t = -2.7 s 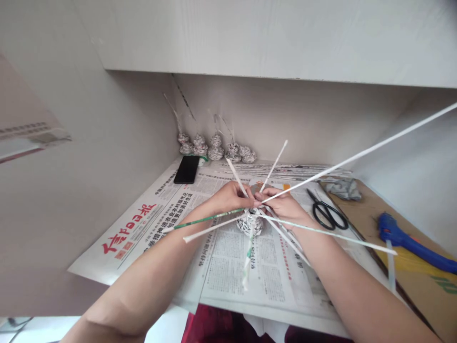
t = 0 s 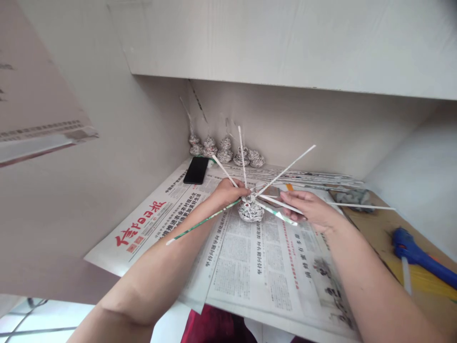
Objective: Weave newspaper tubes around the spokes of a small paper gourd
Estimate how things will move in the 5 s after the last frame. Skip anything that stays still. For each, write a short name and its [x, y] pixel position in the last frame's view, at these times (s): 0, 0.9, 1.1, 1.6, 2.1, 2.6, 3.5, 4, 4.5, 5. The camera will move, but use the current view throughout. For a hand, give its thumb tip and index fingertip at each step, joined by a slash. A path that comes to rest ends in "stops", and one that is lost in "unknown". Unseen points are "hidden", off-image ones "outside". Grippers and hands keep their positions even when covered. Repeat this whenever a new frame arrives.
woven newspaper gourd with long spokes: [251, 210] [261, 217] [261, 217] [261, 218] [259, 217] [259, 216] [259, 217] [259, 216] [260, 216] [258, 212]
left hand: [251, 193]/[245, 193] [265, 202]/[257, 200] [265, 202]/[259, 199] [262, 203]/[263, 200] [259, 202]/[262, 200] [261, 199]/[256, 198] [265, 202]/[264, 197] [263, 194]/[258, 197] [264, 200]/[260, 194] [258, 196]/[255, 190]
right hand: [280, 193]/[277, 201] [264, 198]/[266, 200] [266, 196]/[268, 199] [270, 190]/[269, 197] [265, 198]/[267, 197] [266, 200]/[267, 198] [266, 199]/[267, 193] [266, 203]/[266, 194] [263, 198]/[267, 194] [271, 194]/[279, 177]

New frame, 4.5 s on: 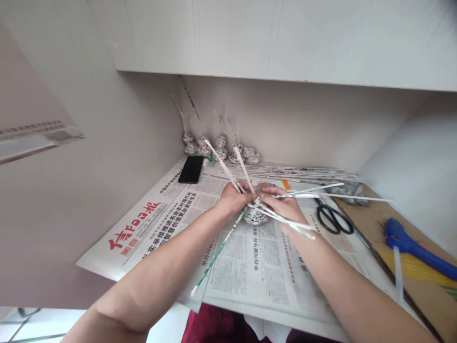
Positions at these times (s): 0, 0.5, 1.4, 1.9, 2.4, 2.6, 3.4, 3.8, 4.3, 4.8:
woven newspaper gourd with long spokes: [256, 212] [254, 209] [254, 209] [263, 213] [258, 219] [258, 219] [262, 220] [262, 223] stops
left hand: [260, 197]/[256, 191] [254, 193]/[251, 187] [258, 194]/[255, 188] [259, 213]/[265, 192] [262, 200]/[257, 196] [262, 202]/[258, 196] [266, 202]/[261, 198] [267, 207]/[264, 203] [266, 211]/[262, 205] [266, 214]/[262, 202]
right hand: [258, 194]/[263, 190] [266, 190]/[274, 173] [259, 196]/[259, 198] [260, 193]/[266, 198] [255, 200]/[261, 205] [257, 198]/[261, 203] [264, 190]/[266, 193] [261, 191]/[264, 197] [259, 192]/[261, 196] [265, 192]/[263, 188]

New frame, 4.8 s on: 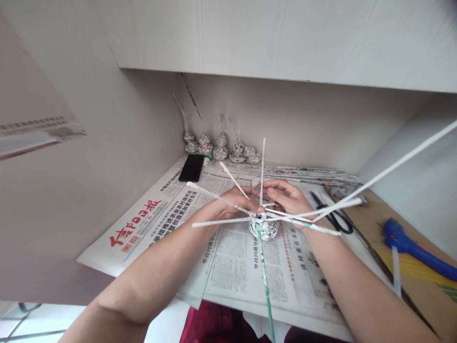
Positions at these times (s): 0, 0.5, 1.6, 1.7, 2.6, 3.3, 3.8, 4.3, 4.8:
woven newspaper gourd with long spokes: [264, 225] [255, 207] [256, 207] [257, 208] [256, 211] [255, 214] [256, 216] [261, 220] [261, 219]
left hand: [267, 213]/[263, 201] [254, 194]/[249, 188] [256, 192]/[251, 190] [257, 193]/[252, 191] [263, 196]/[256, 194] [260, 197]/[254, 195] [264, 201]/[261, 198] [266, 206]/[264, 202] [259, 199]/[257, 198]
right hand: [266, 191]/[264, 187] [270, 189]/[270, 182] [259, 193]/[261, 194] [257, 194]/[260, 195] [261, 194]/[264, 195] [260, 205]/[261, 195] [262, 201]/[264, 197] [260, 197]/[258, 194] [259, 201]/[265, 201]

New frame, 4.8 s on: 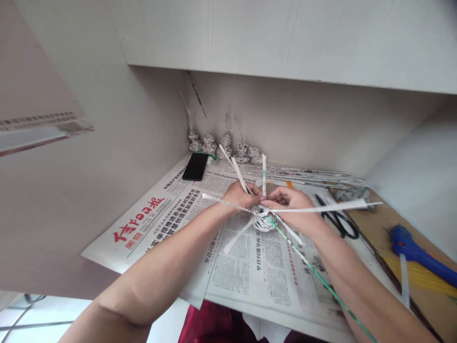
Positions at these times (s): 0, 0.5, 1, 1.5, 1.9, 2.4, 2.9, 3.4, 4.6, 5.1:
right hand: [263, 202]/[269, 202] [265, 207]/[273, 209] [269, 206]/[270, 207] [271, 210]/[268, 205] [266, 209]/[265, 204] [266, 209]/[267, 203] [270, 197]/[270, 196] [267, 195]/[269, 197] [280, 186]/[288, 182] [270, 191]/[273, 194]

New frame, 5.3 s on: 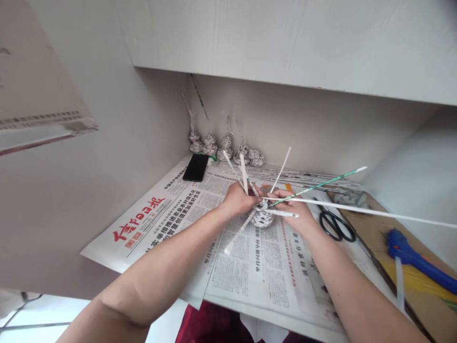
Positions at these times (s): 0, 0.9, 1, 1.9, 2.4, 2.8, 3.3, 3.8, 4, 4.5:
woven newspaper gourd with long spokes: [262, 214] [260, 218] [259, 218] [255, 219] [262, 217] [260, 220] [260, 223] [260, 224] [259, 224] [258, 220]
left hand: [260, 200]/[263, 196] [263, 204]/[257, 207] [262, 203]/[256, 207] [265, 201]/[261, 204] [259, 214]/[269, 197] [265, 209]/[268, 203] [268, 213]/[268, 204] [271, 217]/[268, 213] [271, 218]/[267, 215] [266, 212]/[261, 209]
right hand: [266, 196]/[270, 203] [267, 213]/[268, 211] [266, 213]/[267, 212] [261, 210]/[264, 213] [268, 207]/[272, 210] [265, 212]/[270, 215] [268, 206]/[271, 208] [267, 205]/[271, 205] [265, 206]/[268, 206] [267, 212]/[273, 213]

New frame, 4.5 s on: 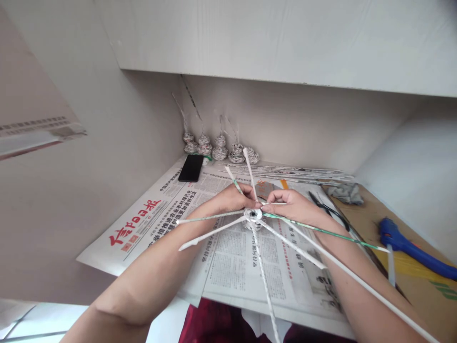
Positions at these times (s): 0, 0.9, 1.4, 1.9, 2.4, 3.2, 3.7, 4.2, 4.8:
woven newspaper gourd with long spokes: [253, 216] [252, 215] [252, 214] [252, 208] [249, 198] [251, 205] [254, 208] [255, 212] [254, 213]
left hand: [260, 208]/[256, 206] [259, 201]/[255, 201] [258, 198]/[253, 197] [255, 192]/[251, 192] [249, 183]/[246, 186] [255, 190]/[251, 191] [260, 194]/[258, 192] [263, 199]/[260, 198] [262, 197]/[253, 201]
right hand: [262, 208]/[268, 209] [265, 198]/[265, 197] [265, 207]/[260, 202] [266, 187]/[264, 199] [264, 203]/[269, 214] [262, 200]/[260, 198] [259, 198]/[263, 200] [262, 198]/[266, 199] [263, 204]/[267, 203]

